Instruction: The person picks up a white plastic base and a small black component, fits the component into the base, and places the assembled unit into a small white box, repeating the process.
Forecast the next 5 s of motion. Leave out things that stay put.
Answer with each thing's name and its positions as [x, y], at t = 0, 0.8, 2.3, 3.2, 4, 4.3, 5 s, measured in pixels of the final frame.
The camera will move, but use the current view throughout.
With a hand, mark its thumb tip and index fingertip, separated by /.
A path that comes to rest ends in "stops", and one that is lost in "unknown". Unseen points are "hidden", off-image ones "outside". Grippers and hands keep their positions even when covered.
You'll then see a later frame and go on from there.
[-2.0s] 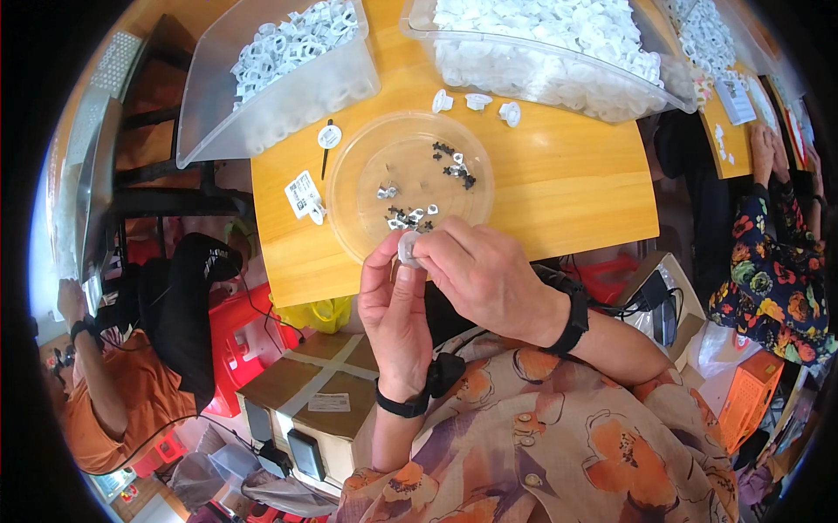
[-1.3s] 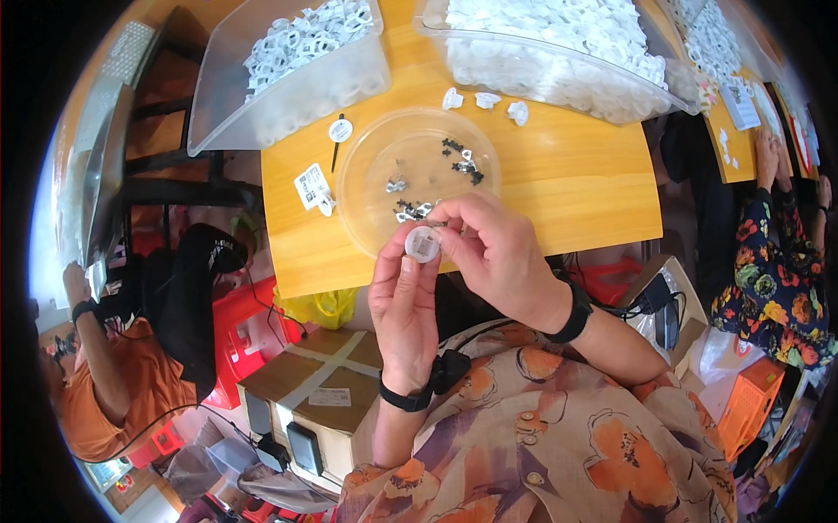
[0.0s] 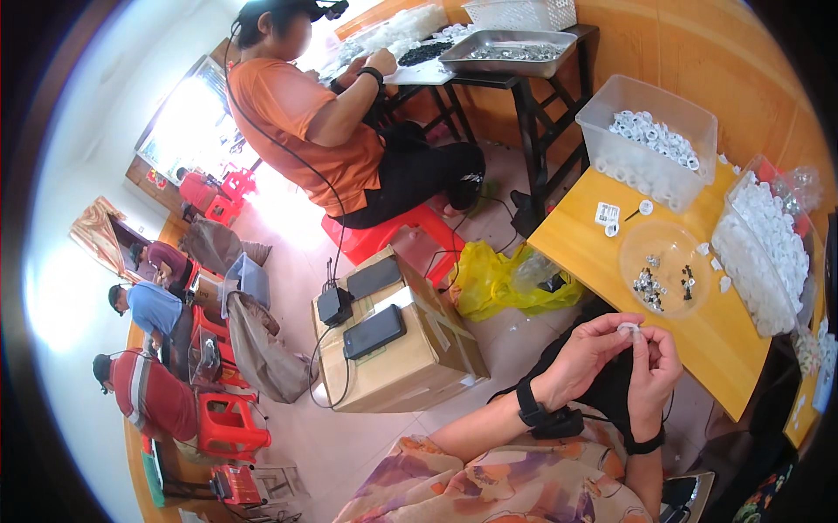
round white plastic base: [628, 329] [628, 335] [653, 301] [638, 310] [637, 313] [635, 316] [630, 315]
left hand: [624, 331]/[637, 318] [621, 331]/[633, 317] [638, 297]/[650, 286] [632, 294]/[641, 296] [632, 297]/[640, 300] [630, 299]/[639, 302] [624, 297]/[632, 300]
right hand: [638, 335]/[642, 337] [643, 345]/[648, 341] [667, 300]/[663, 298] [688, 275]/[690, 283] [679, 279]/[679, 282] [674, 277]/[675, 279] [675, 268]/[677, 273]

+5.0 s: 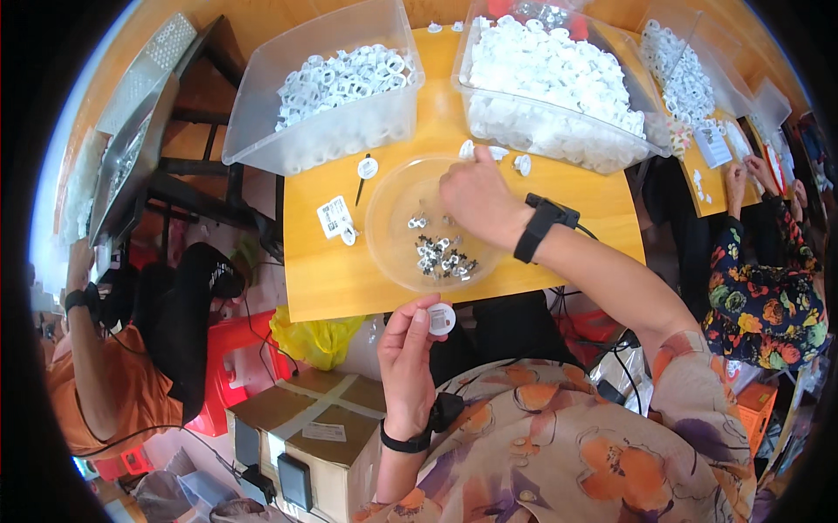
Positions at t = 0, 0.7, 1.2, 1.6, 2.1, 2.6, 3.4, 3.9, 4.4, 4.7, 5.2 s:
round white plastic base: [440, 319] [446, 304] [450, 293] [447, 303] [449, 286] [452, 287] [446, 282] [446, 283] [444, 285] [444, 287] [451, 293]
small black component: hidden [444, 270] [443, 271] [440, 280] [458, 276] [458, 278] [455, 278] [454, 281] [449, 288] hidden hidden
left hand: [417, 312]/[430, 298] [437, 278]/[435, 264] [428, 278]/[438, 273] [427, 287]/[434, 282] [425, 286]/[437, 261] [428, 291]/[437, 270] [435, 293]/[430, 269] [441, 297]/[432, 270] [437, 302]/[428, 277] [437, 302]/[429, 282] [444, 305]/[436, 284]
right hand: [452, 199]/[457, 200] [457, 270]/[458, 272] [465, 274]/[473, 272] [462, 288]/[471, 281] [471, 282]/[477, 271] [472, 284]/[481, 277] [468, 278]/[474, 269] [465, 286]/[476, 280] [464, 290]/[473, 287] stops

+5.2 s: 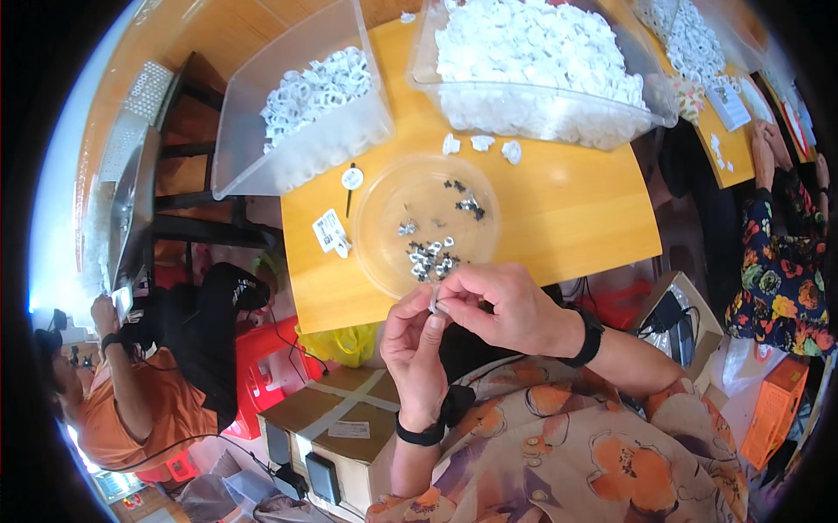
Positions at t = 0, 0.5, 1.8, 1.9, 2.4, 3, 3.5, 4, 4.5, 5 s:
round white plastic base: [436, 303] [227, 106] hidden hidden hidden hidden hidden hidden hidden hidden
round white plastic base: [511, 152] [511, 152] [493, 203] [480, 221] [431, 268] [428, 275] [426, 279] [407, 282] [409, 283] [416, 283]
left hand: [433, 314]/[423, 294] [163, 201]/[248, 128] [464, 337]/[410, 260] [451, 300]/[410, 243] [419, 279]/[414, 244] [405, 280]/[423, 254] [402, 284]/[426, 255] [379, 287]/[399, 258] [380, 285]/[402, 259] [391, 282]/[409, 258]
right hand: [450, 305]/[458, 300] [505, 265]/[505, 255] [501, 225]/[496, 190] [491, 245]/[479, 210] [445, 284]/[418, 250] [441, 294]/[426, 263] [439, 299]/[430, 267] [475, 238]/[481, 219] [448, 215]/[452, 220] [437, 230]/[442, 230]

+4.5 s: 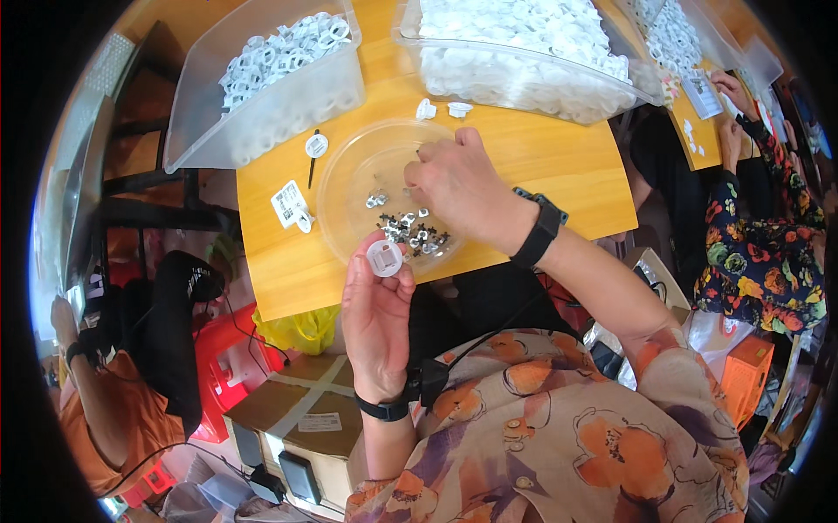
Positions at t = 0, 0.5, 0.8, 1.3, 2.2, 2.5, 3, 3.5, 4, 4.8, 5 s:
round white plastic base: [384, 258] [393, 257] [404, 255] [411, 263] [408, 266] [409, 267] [401, 264] [408, 268] [413, 270] [421, 263] [416, 257]
small metal clip: [404, 195] [397, 198] [396, 237] [404, 245] [400, 250] [396, 248] [389, 245] [404, 249] [412, 244] [426, 236] [428, 234]
left hand: [351, 260]/[373, 232] [363, 256]/[381, 230] [376, 253]/[391, 234] [385, 257]/[396, 243] [386, 257]/[390, 246] [383, 254]/[393, 244] [378, 262]/[382, 245] [383, 262]/[389, 243] [389, 253]/[399, 242] [394, 253]/[408, 240] [380, 249]/[405, 231]
right hand: [422, 184]/[425, 190] [412, 198]/[418, 199] [416, 235]/[417, 231] [424, 245]/[418, 239] [422, 251]/[419, 244] [423, 251]/[415, 246] [419, 249]/[416, 246] [418, 244]/[404, 232] [426, 260]/[406, 244] [434, 242]/[437, 238] [439, 236]/[441, 229]

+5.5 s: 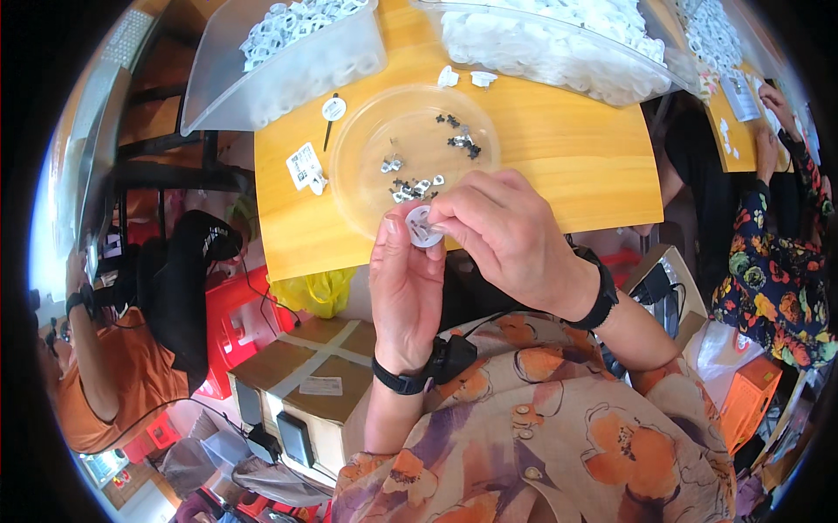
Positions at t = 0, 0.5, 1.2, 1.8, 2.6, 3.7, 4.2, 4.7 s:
round white plastic base: [424, 226] [425, 232] [425, 230] [418, 208] [412, 198] [413, 211] [414, 209] [420, 222]
small metal clip: [424, 225] [431, 219] [440, 211] [431, 200] [421, 185] [416, 210] [413, 209] [418, 221]
left hand: [382, 222]/[410, 204] [387, 229]/[411, 211] [385, 224]/[408, 208] [403, 217]/[405, 189] [402, 209]/[406, 184] [403, 216]/[405, 187] [400, 218]/[403, 189] [402, 231]/[401, 197]
right hand: [453, 230]/[446, 219] [455, 244]/[444, 232] [455, 222]/[452, 209] [429, 209]/[434, 206] [429, 210]/[432, 195] [438, 214]/[440, 205] [442, 211]/[443, 202] [445, 216]/[441, 204]

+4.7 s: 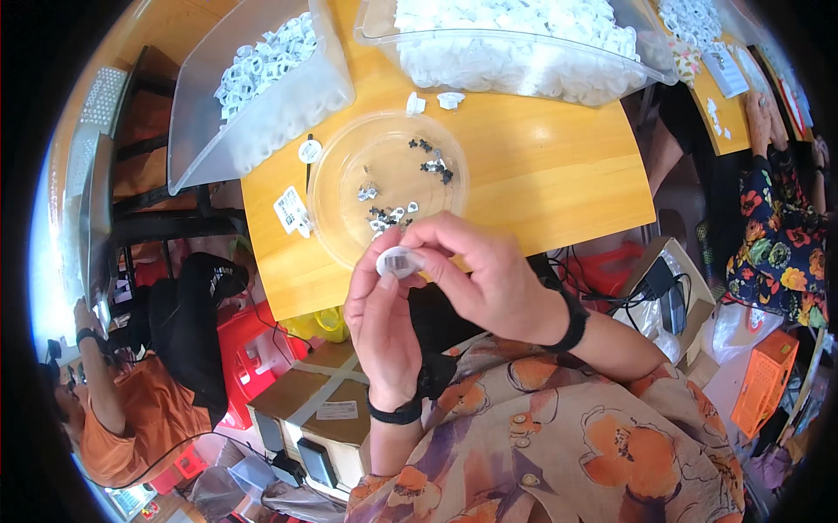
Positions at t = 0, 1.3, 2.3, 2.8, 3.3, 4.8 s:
round white plastic base: [398, 263] [360, 260] [364, 263] [397, 263] [387, 268] [393, 252]
small black component: hidden hidden hidden [383, 243] [387, 251] [401, 243]
left hand: [383, 272]/[380, 237] [334, 269]/[356, 236] [340, 267]/[356, 233] [367, 248]/[386, 228] [379, 254]/[389, 235] [357, 253]/[386, 221]
right hand: [420, 257]/[414, 245] [422, 159]/[419, 162] [429, 172]/[433, 173] [397, 239]/[394, 231] [409, 248]/[406, 241] [422, 247]/[426, 236]

